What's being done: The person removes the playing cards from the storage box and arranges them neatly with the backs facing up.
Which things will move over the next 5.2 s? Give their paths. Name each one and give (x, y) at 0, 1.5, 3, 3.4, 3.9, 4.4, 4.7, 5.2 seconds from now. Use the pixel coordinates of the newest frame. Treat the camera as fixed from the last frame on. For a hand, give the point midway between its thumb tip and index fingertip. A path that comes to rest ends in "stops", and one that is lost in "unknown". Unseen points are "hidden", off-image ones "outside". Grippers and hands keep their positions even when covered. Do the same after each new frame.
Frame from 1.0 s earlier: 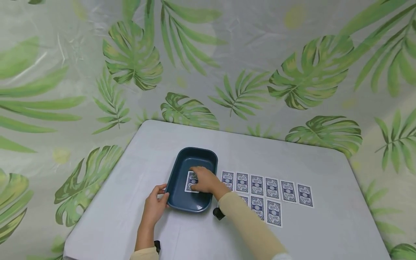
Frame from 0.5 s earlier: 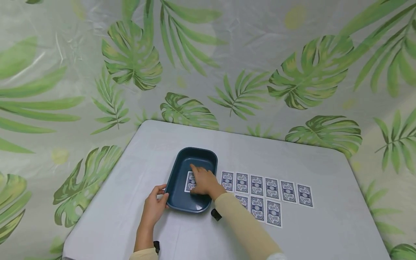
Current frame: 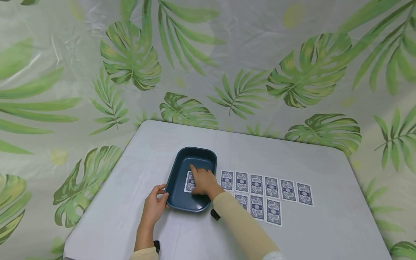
blue-backed playing card: (191, 182) (202, 174) (260, 191) (274, 200) (289, 211) (296, 216) stops
right hand: (194, 178) (204, 172) (262, 189) (275, 197) (290, 208) (297, 215) (297, 216) (294, 210)

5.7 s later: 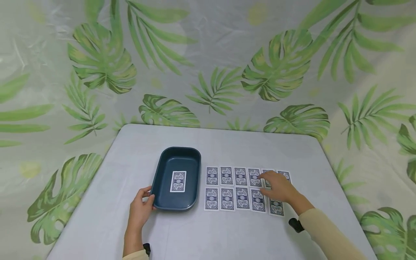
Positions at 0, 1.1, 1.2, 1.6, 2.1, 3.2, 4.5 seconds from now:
right hand: (261, 182) (214, 161) (211, 160) (197, 162) (184, 168) (178, 177) (179, 173)

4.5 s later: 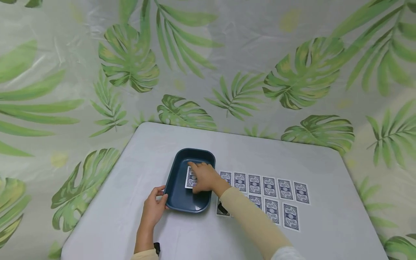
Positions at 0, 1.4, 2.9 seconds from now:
blue-backed playing card: (193, 178) (268, 188) (311, 221)
right hand: (194, 175) (267, 185) (311, 218)

